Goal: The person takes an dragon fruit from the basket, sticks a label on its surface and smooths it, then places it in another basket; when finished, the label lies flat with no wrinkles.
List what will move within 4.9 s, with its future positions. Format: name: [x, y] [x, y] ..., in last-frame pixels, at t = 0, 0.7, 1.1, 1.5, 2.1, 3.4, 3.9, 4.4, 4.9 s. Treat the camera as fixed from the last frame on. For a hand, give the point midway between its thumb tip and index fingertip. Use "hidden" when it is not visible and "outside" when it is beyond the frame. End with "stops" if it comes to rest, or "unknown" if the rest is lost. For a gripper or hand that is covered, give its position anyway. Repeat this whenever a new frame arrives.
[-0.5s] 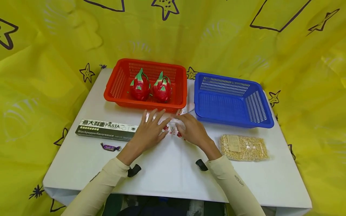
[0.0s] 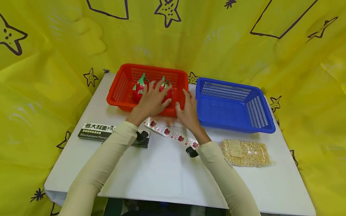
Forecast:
red dragon fruit with green tips: [165, 92] [166, 95] [166, 95] [166, 95] [164, 92] [168, 137] [169, 135] [172, 135] [172, 135]
white label with dragon fruit picture: [179, 137] [179, 137] [179, 137] [179, 137] [179, 137] [179, 137] [185, 135] [190, 134] [195, 132]
left hand: [174, 94] [177, 90] [176, 93] [177, 94] [175, 90] [178, 137] [178, 132] [181, 131] [183, 130]
right hand: [183, 96] [189, 91] [188, 90] [188, 91] [188, 91] [183, 120] [179, 134] [182, 133] [193, 124]

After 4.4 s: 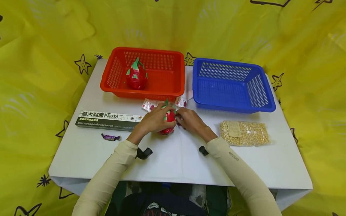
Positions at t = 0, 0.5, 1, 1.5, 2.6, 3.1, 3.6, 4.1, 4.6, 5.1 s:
white label with dragon fruit picture: [177, 116] [182, 117] [175, 120] [174, 120] [176, 123] [179, 122] [187, 118] [187, 119] [186, 116] [180, 117]
left hand: [178, 117] [180, 116] [177, 117] [176, 115] [173, 110] [177, 112] [178, 115] [174, 110] [177, 115] [175, 123]
right hand: [180, 118] [190, 109] [186, 113] [180, 114] [176, 120] [177, 114] [176, 118] stops

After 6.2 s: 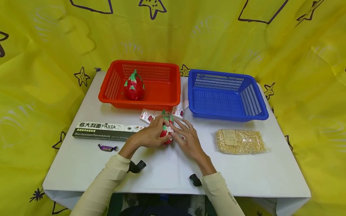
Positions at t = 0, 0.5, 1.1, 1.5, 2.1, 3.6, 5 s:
red dragon fruit with green tips: [167, 131] [160, 127] [163, 128] [188, 132] [217, 89] [212, 99] [210, 100]
white label with dragon fruit picture: [170, 130] hidden hidden hidden hidden hidden [216, 96]
left hand: [171, 131] [164, 106] [171, 99] [184, 92] [202, 90] [199, 89] [161, 89]
right hand: [173, 130] [162, 122] [163, 125] [191, 127] [219, 83] [212, 94] [188, 86]

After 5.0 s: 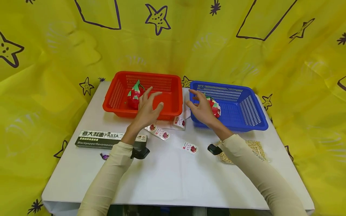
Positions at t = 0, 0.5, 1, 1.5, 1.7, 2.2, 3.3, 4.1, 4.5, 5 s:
red dragon fruit with green tips: [135, 98] [135, 98] [137, 97] [138, 99] [138, 99] [140, 97] [162, 147] [164, 143] [164, 141] [168, 136]
left hand: [164, 98] [146, 92] [144, 82] [143, 84] [143, 86] [147, 82] [173, 132] [173, 125] [173, 124] [177, 128]
right hand: [190, 95] [180, 95] [182, 95] [181, 95] [181, 95] [181, 95] [181, 96] [187, 138] [188, 142] [189, 143]

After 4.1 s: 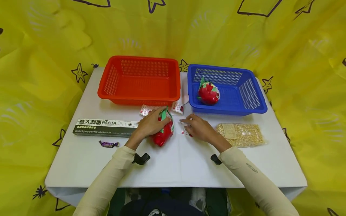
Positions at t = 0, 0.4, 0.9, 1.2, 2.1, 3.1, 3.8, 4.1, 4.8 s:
red dragon fruit with green tips: [162, 130] [162, 128] [165, 124] stops
white label with dragon fruit picture: [187, 132] [185, 133] [186, 132] [186, 132] [186, 112] [170, 125] stops
left hand: [171, 112] [171, 111] [175, 115] [175, 115] [170, 108] [173, 122] [172, 115] [174, 123] [173, 117]
right hand: [185, 125] [186, 129] [188, 130] [190, 130] [191, 109] [174, 122] [174, 128] [174, 128] [174, 125]

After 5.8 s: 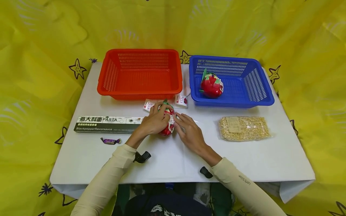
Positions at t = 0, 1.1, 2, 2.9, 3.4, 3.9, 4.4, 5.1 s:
red dragon fruit with green tips: [167, 121] [167, 122] [168, 122] [161, 117] [171, 124] [210, 107] [239, 83] [234, 90]
left hand: [173, 112] [176, 114] [176, 122] [166, 102] [171, 96] [195, 87] [209, 75] [203, 73]
right hand: [176, 120] [176, 124] [174, 124] [161, 115] [172, 119] [214, 101] [243, 71] [232, 85]

